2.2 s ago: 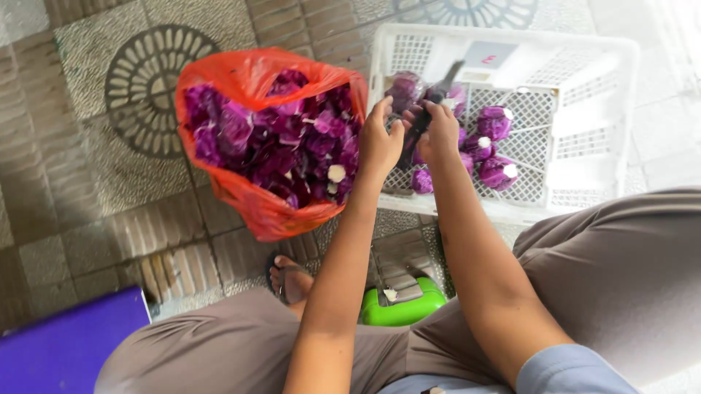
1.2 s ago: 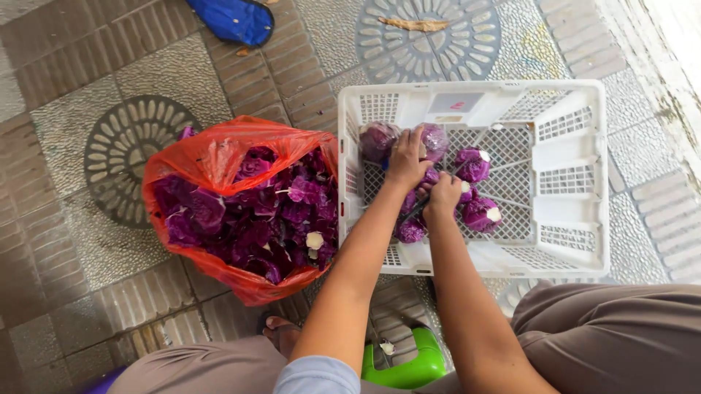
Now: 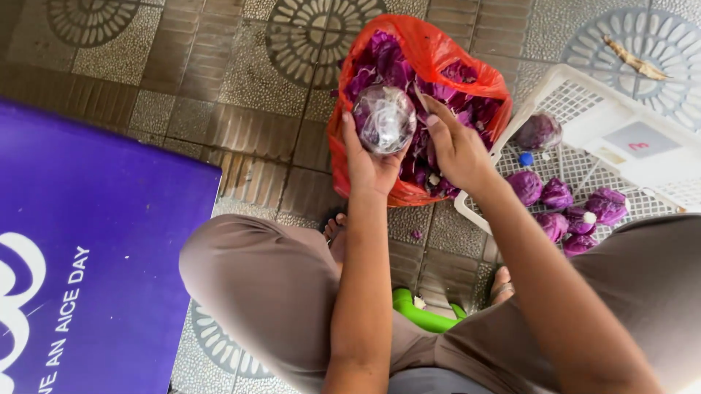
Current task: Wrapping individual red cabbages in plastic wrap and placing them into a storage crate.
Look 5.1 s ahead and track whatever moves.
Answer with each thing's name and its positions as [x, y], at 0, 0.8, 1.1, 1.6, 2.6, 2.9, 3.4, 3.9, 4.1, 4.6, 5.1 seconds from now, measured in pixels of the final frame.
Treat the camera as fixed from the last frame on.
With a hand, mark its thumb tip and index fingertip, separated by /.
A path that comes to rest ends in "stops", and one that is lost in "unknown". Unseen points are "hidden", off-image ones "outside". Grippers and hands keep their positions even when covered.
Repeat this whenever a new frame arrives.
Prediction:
whole red cabbage: [384, 118] [416, 123] [430, 126] [434, 129] [433, 139] [441, 143] [433, 138] [435, 141] [426, 143] [413, 135] [426, 138]
black-handled knife: [429, 118] [485, 131] [486, 130] [498, 134] [507, 129] [510, 128] [514, 126] [520, 111] [528, 134] [540, 167] [515, 164]
clear plastic wrap: [384, 119] [416, 127] [428, 129] [432, 133] [430, 142] [440, 145] [432, 140] [436, 145] [434, 147] [414, 138] [429, 140]
left hand: [344, 113]/[372, 113] [383, 108]/[401, 115] [397, 112]/[417, 124] [407, 109]/[412, 128] [410, 114]/[412, 132] [419, 118]/[429, 137] [408, 115]/[421, 132] [421, 118]/[409, 134] [426, 120]/[401, 130] [394, 113]/[385, 128] [407, 115]/[403, 130]
right hand: [431, 121]/[419, 99] [449, 165]/[441, 119] [453, 163]/[449, 119] [456, 156]/[450, 114] [453, 158]/[446, 122] [468, 145]/[460, 110] [454, 159]/[448, 118] [469, 150]/[454, 127] [472, 153]/[457, 138] [505, 119]/[507, 114] [484, 129]/[501, 112]

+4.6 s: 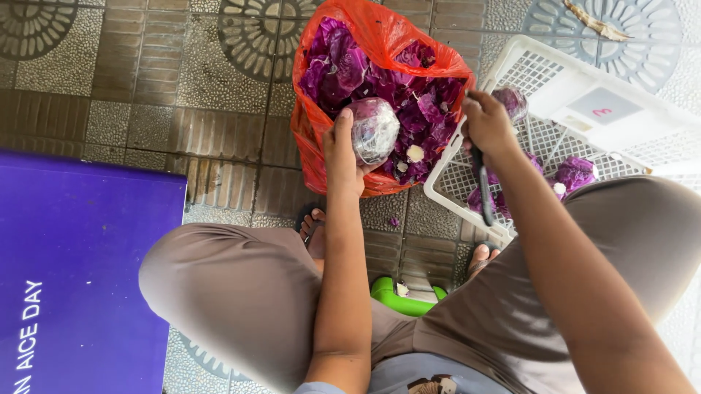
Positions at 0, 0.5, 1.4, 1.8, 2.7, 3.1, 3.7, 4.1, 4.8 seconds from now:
whole red cabbage: [371, 130] [386, 132] [394, 132] [387, 123] [365, 124] [377, 122] [400, 139] [404, 141] [404, 147]
black-handled knife: [479, 170] [446, 179] stops
clear plastic wrap: [373, 132] [388, 133] [394, 134] [390, 125] [369, 127] [380, 125] [401, 146] [404, 147] [406, 152]
left hand: [347, 110]/[344, 124] [361, 110]/[363, 124] [367, 109]/[369, 124] [349, 116]/[375, 114] [335, 116]/[337, 126] [342, 112]/[355, 120] [378, 117]/[374, 124] [386, 115]/[379, 127] [388, 119]/[376, 130]
right hand: [468, 102]/[470, 96] [449, 112]/[466, 92] [419, 120]/[420, 122] [446, 98]/[445, 101] [404, 145]/[403, 147] [421, 168]/[405, 152] [416, 133]/[415, 136] [419, 132]/[422, 133] [418, 144]/[415, 131]

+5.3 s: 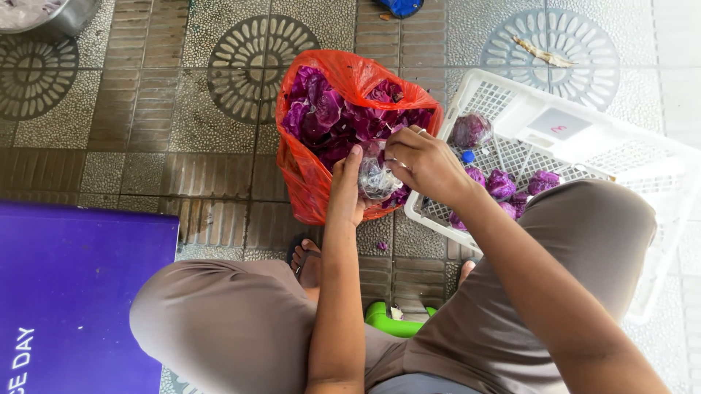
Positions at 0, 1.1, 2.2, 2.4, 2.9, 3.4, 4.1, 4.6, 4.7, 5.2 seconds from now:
whole red cabbage: [378, 171] [376, 163] [382, 153] [383, 154] [399, 144] [400, 145] [400, 145] [395, 148] [391, 149] [390, 160]
clear plastic wrap: [378, 175] [376, 166] [383, 156] [383, 156] [394, 146] [391, 148] [393, 147] [389, 151] [384, 152] [386, 164]
left hand: [358, 146]/[356, 157] [350, 143]/[351, 154] [338, 142]/[375, 139] [340, 144]/[355, 158] [379, 156]/[369, 148] [364, 153]/[362, 150] [367, 158]/[362, 155] [360, 158]/[357, 155] [355, 158]/[351, 156] [347, 163]/[338, 145]
right hand: [383, 160]/[387, 159] [394, 161]/[406, 149] [400, 128]/[387, 120] [391, 143]/[391, 124] [385, 155]/[403, 114] [385, 155]/[403, 116] [384, 156]/[402, 115] [378, 156]/[396, 118] [378, 160]/[393, 119] [391, 154]/[393, 125]

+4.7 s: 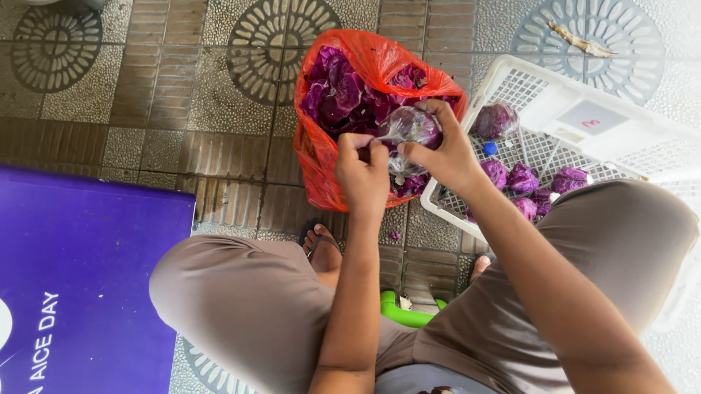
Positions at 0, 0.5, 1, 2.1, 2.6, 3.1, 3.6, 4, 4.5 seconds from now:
whole red cabbage: [413, 137] [411, 148] [425, 122] [436, 108] [429, 119] [433, 121] [434, 119] [431, 130] [409, 146]
clear plastic wrap: [405, 139] [407, 152] [420, 130] [430, 115] [428, 126] [420, 134] [427, 133] [424, 141] [399, 153]
left hand: [375, 145]/[371, 142] [367, 149]/[358, 131] [361, 152]/[353, 132] [379, 145]/[388, 146] [407, 146]/[405, 162] [387, 151]/[385, 164] [401, 136]/[390, 121] [392, 144]/[392, 139] [374, 147]/[375, 146]
right hand: [399, 147]/[417, 105] [413, 141]/[417, 112] [433, 114]/[443, 98] [470, 79]/[431, 92] [449, 103]/[437, 86] [466, 104]/[420, 105] [469, 113]/[447, 83] [455, 123]/[439, 87] [392, 172]/[410, 109]

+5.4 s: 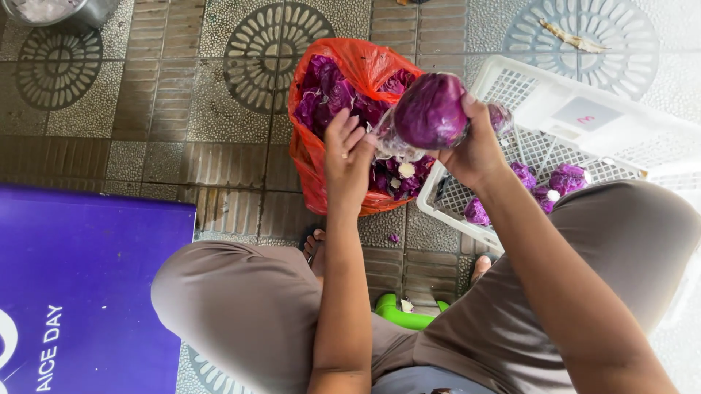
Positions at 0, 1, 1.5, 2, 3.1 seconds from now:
whole red cabbage: [432, 112] [435, 119] [441, 121] [452, 112] [426, 118]
clear plastic wrap: [396, 139] [408, 161] [401, 146] [353, 143] [349, 137]
left hand: [372, 133]/[345, 112] [403, 151]/[394, 151] [378, 151]/[370, 159] [311, 139]/[306, 151] [362, 142]/[341, 133]
right hand: [473, 87]/[426, 92] [469, 91]/[438, 105] [477, 93]/[426, 113] [484, 92]/[435, 109] [437, 110]/[444, 102]

